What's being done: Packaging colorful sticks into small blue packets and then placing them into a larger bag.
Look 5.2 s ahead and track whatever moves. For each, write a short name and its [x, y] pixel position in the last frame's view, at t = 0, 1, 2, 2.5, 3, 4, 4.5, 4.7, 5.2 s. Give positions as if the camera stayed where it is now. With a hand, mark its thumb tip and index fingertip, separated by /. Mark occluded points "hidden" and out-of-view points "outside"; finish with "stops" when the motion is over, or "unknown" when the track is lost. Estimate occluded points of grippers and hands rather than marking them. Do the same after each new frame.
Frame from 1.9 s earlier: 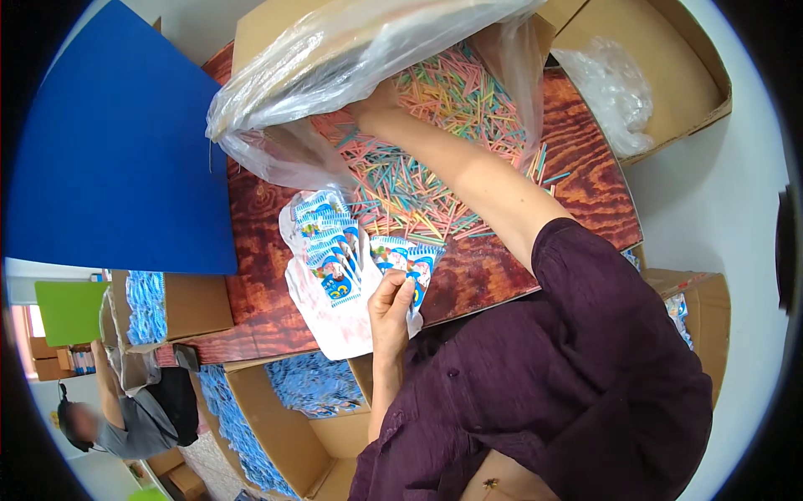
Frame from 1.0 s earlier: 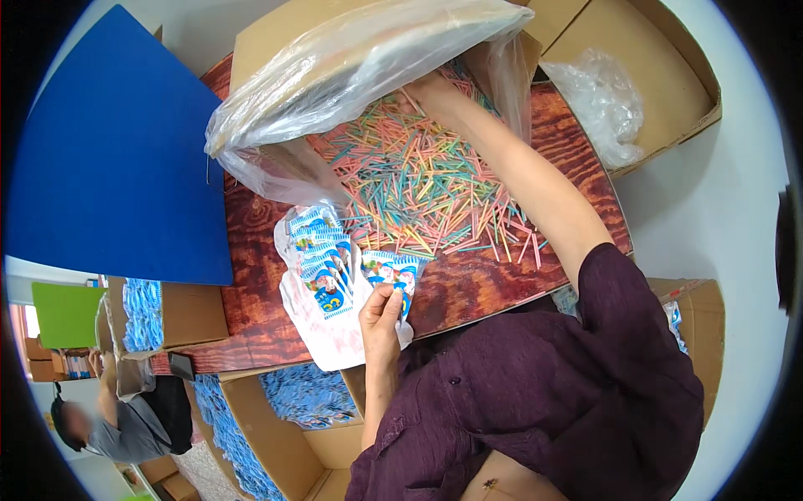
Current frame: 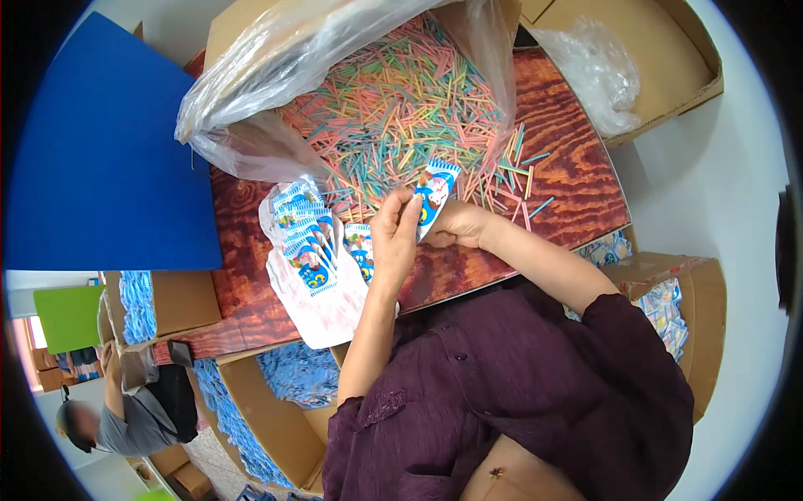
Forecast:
small blue printed packet: [434, 194] [462, 257] [421, 272] [415, 273] [415, 271] [403, 285] [361, 299] [310, 268] [307, 276]
bunch of colorful sticks: hidden hidden [437, 224] [429, 236] [425, 235] [403, 283] hidden hidden hidden
left hand: [416, 200]/[420, 200] [440, 264]/[444, 255] [404, 279]/[407, 273] [397, 275]/[399, 269] [395, 276]/[393, 272] [404, 290]/[393, 262] [342, 294]/[342, 290] [304, 275]/[293, 268] [371, 262]/[357, 257]
right hand: [413, 232]/[418, 225] [430, 262]/[422, 254] [438, 176]/[405, 202] [424, 193]/[388, 219] [416, 189]/[383, 217] [421, 287]/[383, 255] [403, 305]/[367, 273] [403, 297]/[380, 278] [415, 272]/[403, 260]

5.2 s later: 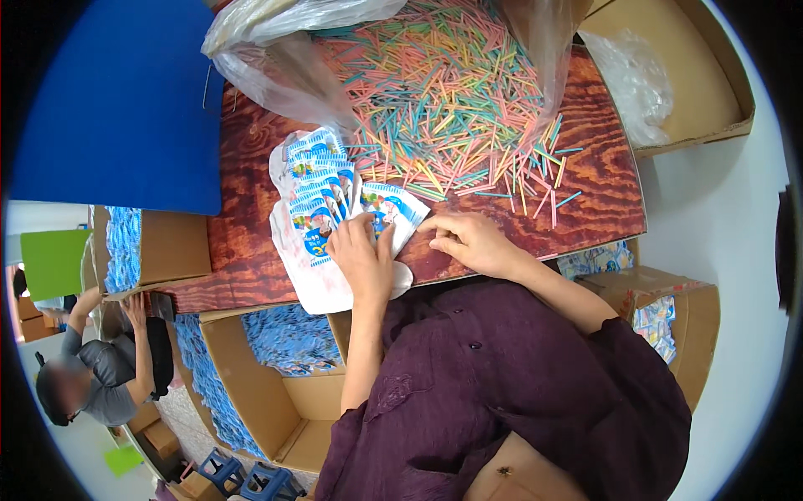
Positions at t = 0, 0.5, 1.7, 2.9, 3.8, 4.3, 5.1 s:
small blue printed packet: [389, 213] [391, 216] [391, 239] [402, 239] [390, 188] [427, 158] [386, 198]
bunch of colorful sticks: hidden hidden hidden [469, 74] [450, 105] [457, 147] [464, 210]
left hand: [386, 227]/[373, 219] [389, 234]/[388, 232] [374, 246]/[376, 249] [383, 238]/[385, 238] [379, 200]/[382, 198] [406, 156]/[414, 156] [375, 204]/[384, 201]
right hand: [434, 244]/[422, 228] [410, 210]/[414, 202] [393, 147]/[408, 135] [452, 73]/[442, 88] [431, 124]/[438, 142] [411, 189]/[411, 190] [441, 214]/[443, 210]

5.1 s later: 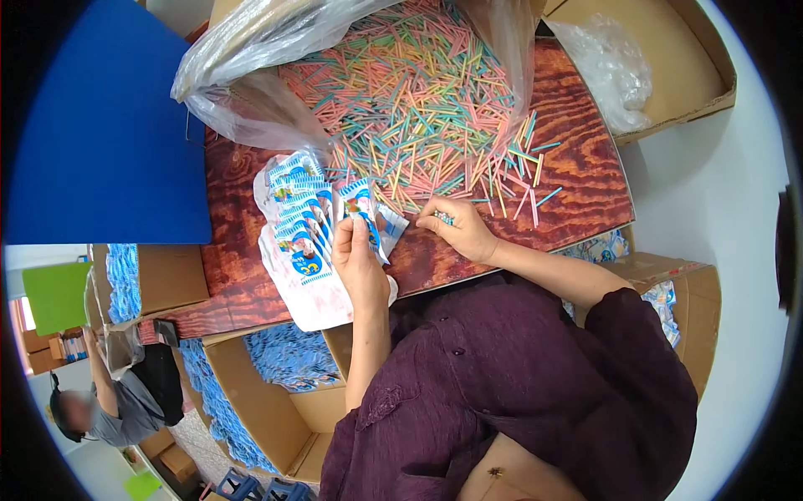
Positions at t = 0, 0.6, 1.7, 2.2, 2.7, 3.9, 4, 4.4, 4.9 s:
small blue printed packet: [361, 215] [354, 234] [356, 239] [357, 238] [354, 243] [420, 255] [420, 255] [414, 256] [406, 242]
bunch of colorful sticks: [443, 218] [410, 185] [419, 137] [418, 142] [446, 242] [442, 196] [427, 205] [406, 237] hidden
left hand: [354, 221]/[362, 217] [352, 247]/[357, 246] [355, 250]/[359, 247] [354, 251]/[358, 246] [350, 256]/[355, 252] [398, 261]/[399, 256] [401, 259]/[403, 255] [394, 258]/[398, 251] [393, 262]/[386, 250]
right hand: [420, 225]/[422, 220] [395, 177]/[396, 175] [395, 106]/[386, 113] [393, 112]/[382, 117] [421, 251]/[419, 236] [435, 137]/[408, 166] [420, 144]/[394, 175] [392, 216]/[367, 218] [412, 269]/[392, 232]

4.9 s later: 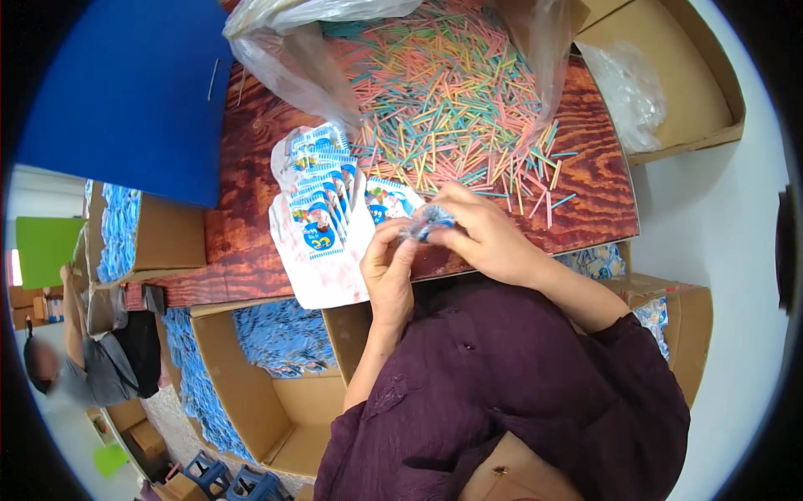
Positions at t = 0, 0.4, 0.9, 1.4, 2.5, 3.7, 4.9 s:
small blue printed packet: [428, 224] [368, 262] [318, 226] stops
small blue printed packet: [388, 203] [388, 203] [388, 203] [393, 209] [398, 236] stops
left hand: [412, 242]/[407, 229] [350, 248]/[355, 244] [323, 220]/[311, 212] [394, 229]/[384, 219] [381, 234]/[377, 240] [382, 242]/[381, 246] [382, 242]/[379, 244]
right hand: [435, 249]/[420, 208] [411, 263]/[401, 239] [421, 217]/[421, 202] [402, 194]/[415, 189] [391, 209]/[398, 209] [398, 163]/[392, 155] [448, 151]/[453, 139]

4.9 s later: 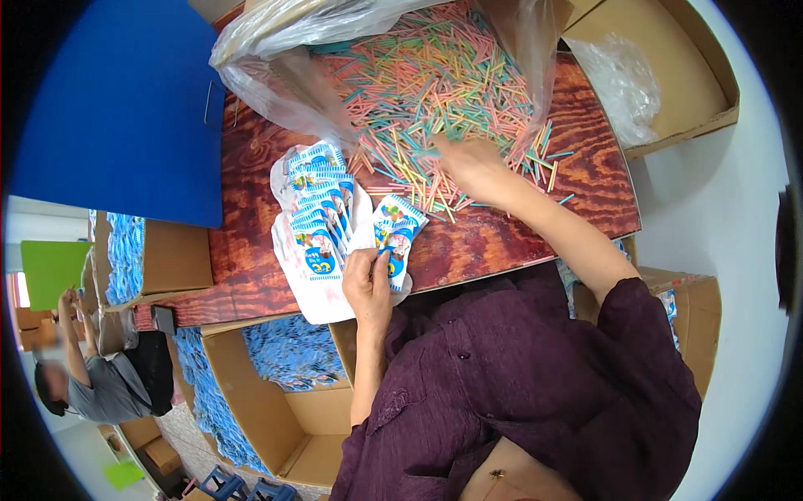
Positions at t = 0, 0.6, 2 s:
small blue printed packet: [395, 250] [394, 251] [463, 235]
left hand: [382, 256]/[379, 258] [381, 254]/[378, 257] [448, 237]/[449, 237]
right hand: [442, 161]/[446, 149] [443, 175]/[440, 166] [473, 171]/[466, 171]

